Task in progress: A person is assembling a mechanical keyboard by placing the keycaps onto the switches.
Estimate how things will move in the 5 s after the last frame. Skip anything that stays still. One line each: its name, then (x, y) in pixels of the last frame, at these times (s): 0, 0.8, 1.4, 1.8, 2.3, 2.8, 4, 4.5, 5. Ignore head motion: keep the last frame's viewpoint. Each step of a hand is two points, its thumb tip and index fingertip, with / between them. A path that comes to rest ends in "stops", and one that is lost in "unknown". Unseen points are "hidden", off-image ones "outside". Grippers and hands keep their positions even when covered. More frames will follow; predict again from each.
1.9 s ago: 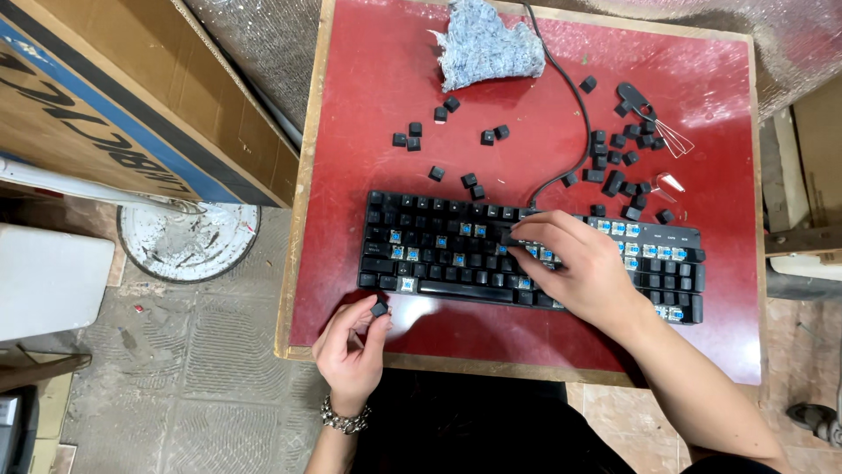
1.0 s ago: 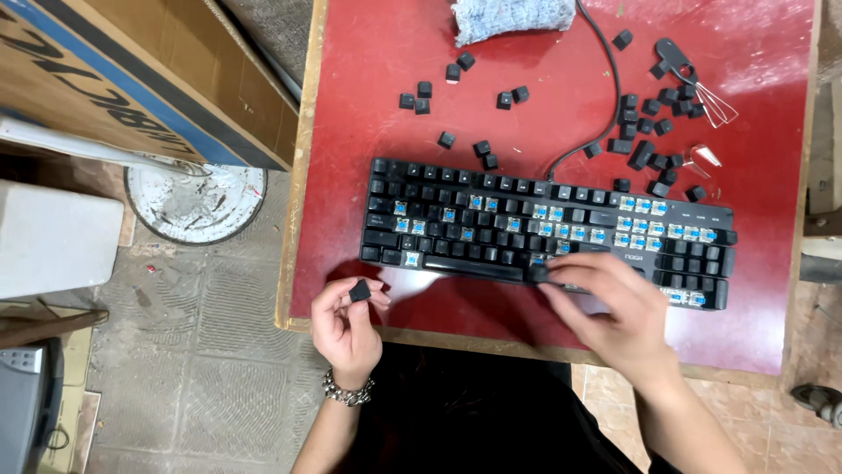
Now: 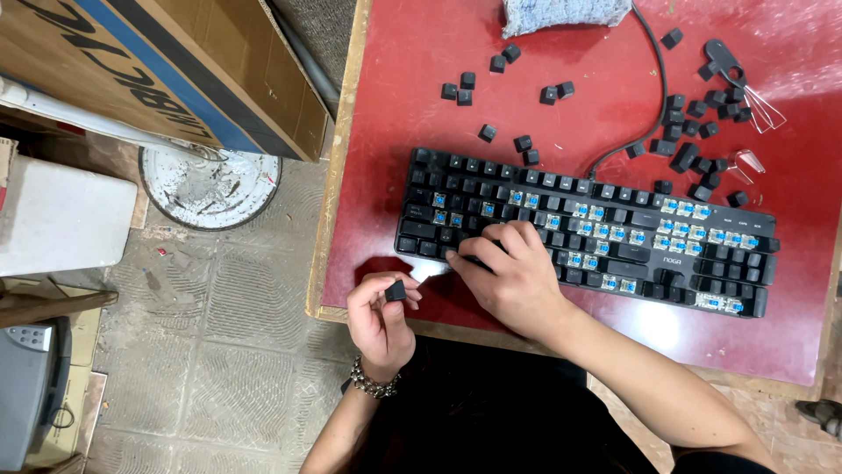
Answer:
black keycap: (395, 291) (400, 291) (505, 309) (597, 342) (610, 346) (609, 342) (602, 342) stops
black keycap: (449, 91) (449, 91) (449, 91) (449, 91) (449, 91) (449, 91) (485, 224) (506, 250) (512, 267)
left hand: (391, 301)/(391, 280) (395, 300)/(397, 280) (504, 319)/(503, 300) (604, 353)/(602, 332) (618, 370)/(607, 324) (484, 150)/(485, 130) (486, 233)/(493, 217) (504, 264)/(510, 239) (515, 275)/(512, 262)
right hand: (453, 256)/(458, 263) (472, 267)/(471, 269) (576, 340)/(585, 327) (593, 360)/(610, 335) (606, 355)/(614, 340) (604, 355)/(615, 338) (599, 347)/(607, 337) stops

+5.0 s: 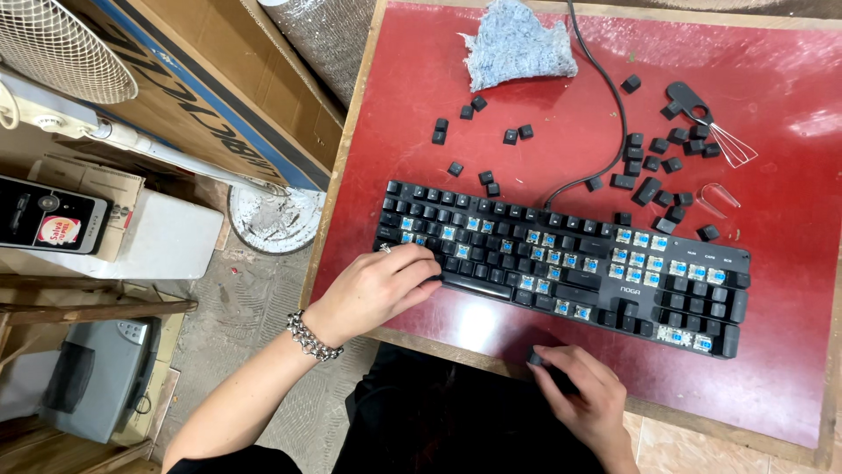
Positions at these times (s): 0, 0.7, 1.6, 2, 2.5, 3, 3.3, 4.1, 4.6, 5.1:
black keycap: (437, 276) (537, 280) (558, 259) stops
left hand: (438, 283)/(435, 272) (536, 290)/(534, 287) (563, 265)/(552, 259) (554, 264)/(563, 258) (545, 252)/(539, 261) (556, 268)/(553, 266) (556, 261)/(551, 259) (550, 270)/(538, 268) (401, 279)/(403, 272) (373, 298)/(378, 308)

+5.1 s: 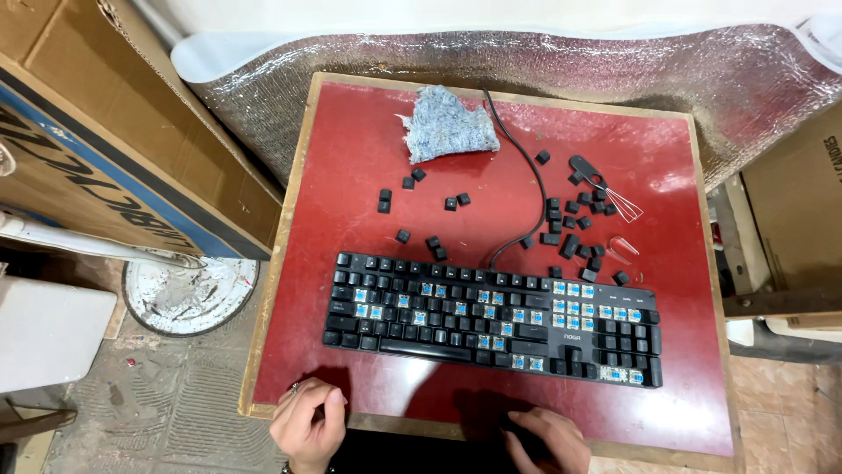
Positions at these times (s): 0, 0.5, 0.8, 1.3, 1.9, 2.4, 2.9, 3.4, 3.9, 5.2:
black keycap: (418, 174) (418, 174) (418, 174) (418, 174) (418, 174) (418, 174) (418, 174) (407, 236) (392, 318) (422, 319)
left hand: (333, 388)/(338, 398) (320, 380)/(332, 393) (328, 378)/(337, 389) (349, 364)/(349, 373) (352, 363)/(354, 372) (348, 360)/(352, 369) (418, 221)/(410, 207) (424, 176)/(429, 177) (383, 323)/(390, 317) (417, 349)/(428, 328)

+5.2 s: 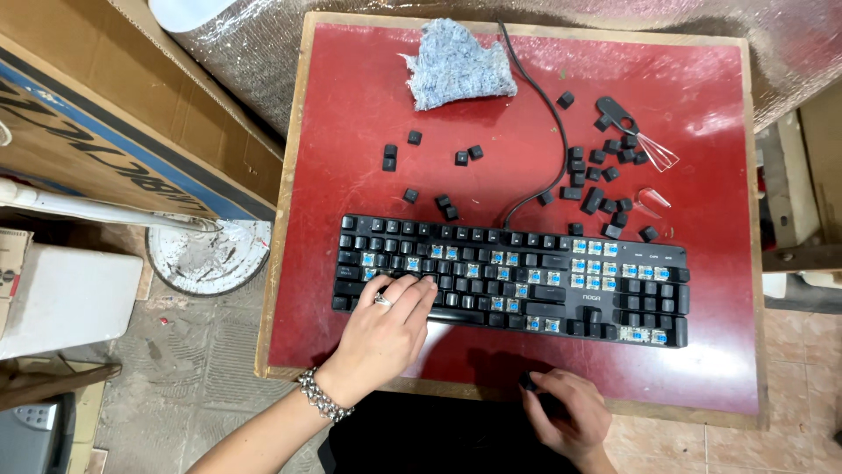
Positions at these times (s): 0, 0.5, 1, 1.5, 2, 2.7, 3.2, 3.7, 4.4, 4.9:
black keycap: (526, 382) (530, 379) (537, 382) (560, 386) (557, 393) hidden hidden hidden hidden hidden
black keycap: (612, 146) (612, 146) (612, 146) (612, 146) (612, 146) (612, 146) (612, 146) (612, 146) (618, 142) (610, 179)
left hand: (425, 309)/(436, 288) (369, 319)/(350, 290) (343, 321)/(322, 300) (343, 321)/(324, 303) (445, 312)/(440, 314) (569, 177)/(581, 180) (565, 175)/(574, 165) (580, 163)/(585, 158) (605, 161)/(617, 138) (613, 185)/(611, 175)
right hand: (525, 385)/(536, 377) (525, 380)/(536, 374) (530, 380)/(541, 376) (548, 382)/(568, 378) (547, 393)/(564, 384) (558, 391)/(548, 395) (561, 378)/(557, 379) (553, 392)/(548, 390) (554, 391)/(545, 388) (548, 394)/(558, 387)

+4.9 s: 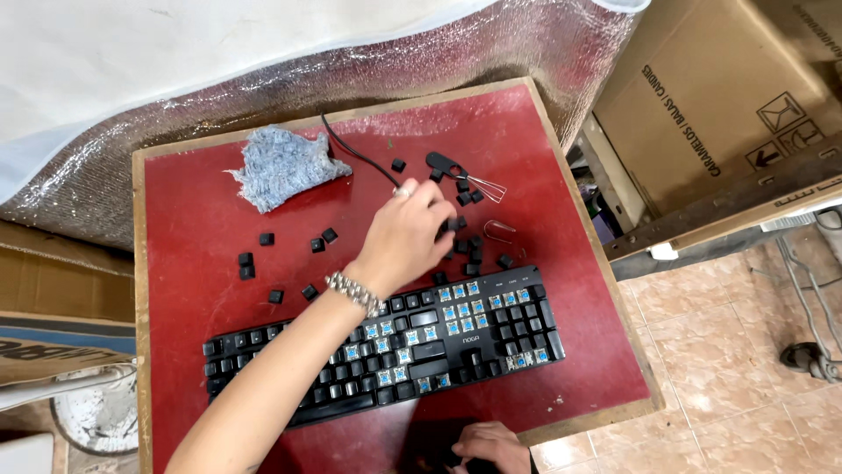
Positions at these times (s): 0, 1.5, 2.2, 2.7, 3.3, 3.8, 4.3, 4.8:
black keycap: (446, 225) (491, 293) (494, 295) stops
left hand: (450, 230)/(446, 221) (495, 302)/(481, 310) (481, 301)/(480, 314) (493, 295)/(481, 305) (473, 343)/(456, 349) (457, 341)/(441, 345) (439, 178)/(432, 169) (439, 173)/(432, 173)

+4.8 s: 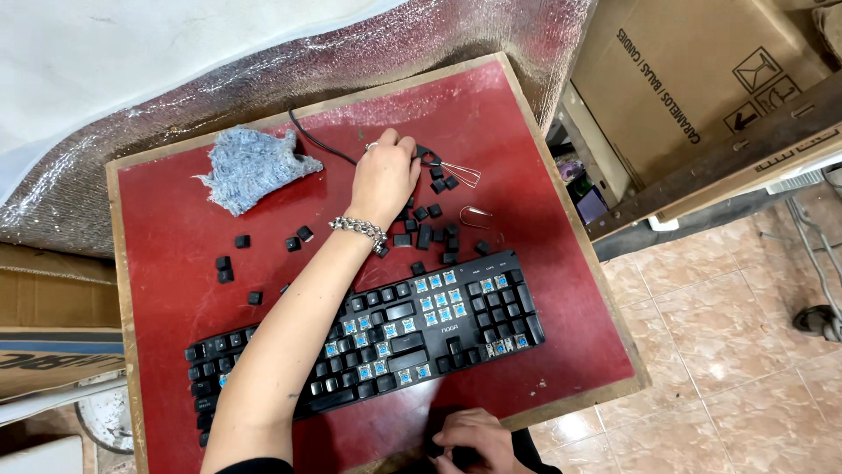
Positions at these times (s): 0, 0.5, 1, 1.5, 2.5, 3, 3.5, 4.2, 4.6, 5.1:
black keycap: (414, 157) (449, 212) (492, 281) (488, 284) stops
left hand: (413, 160)/(406, 161) (487, 282)/(480, 285) (495, 289)/(489, 293) (487, 293)/(486, 297) (384, 401)/(387, 397) unknown

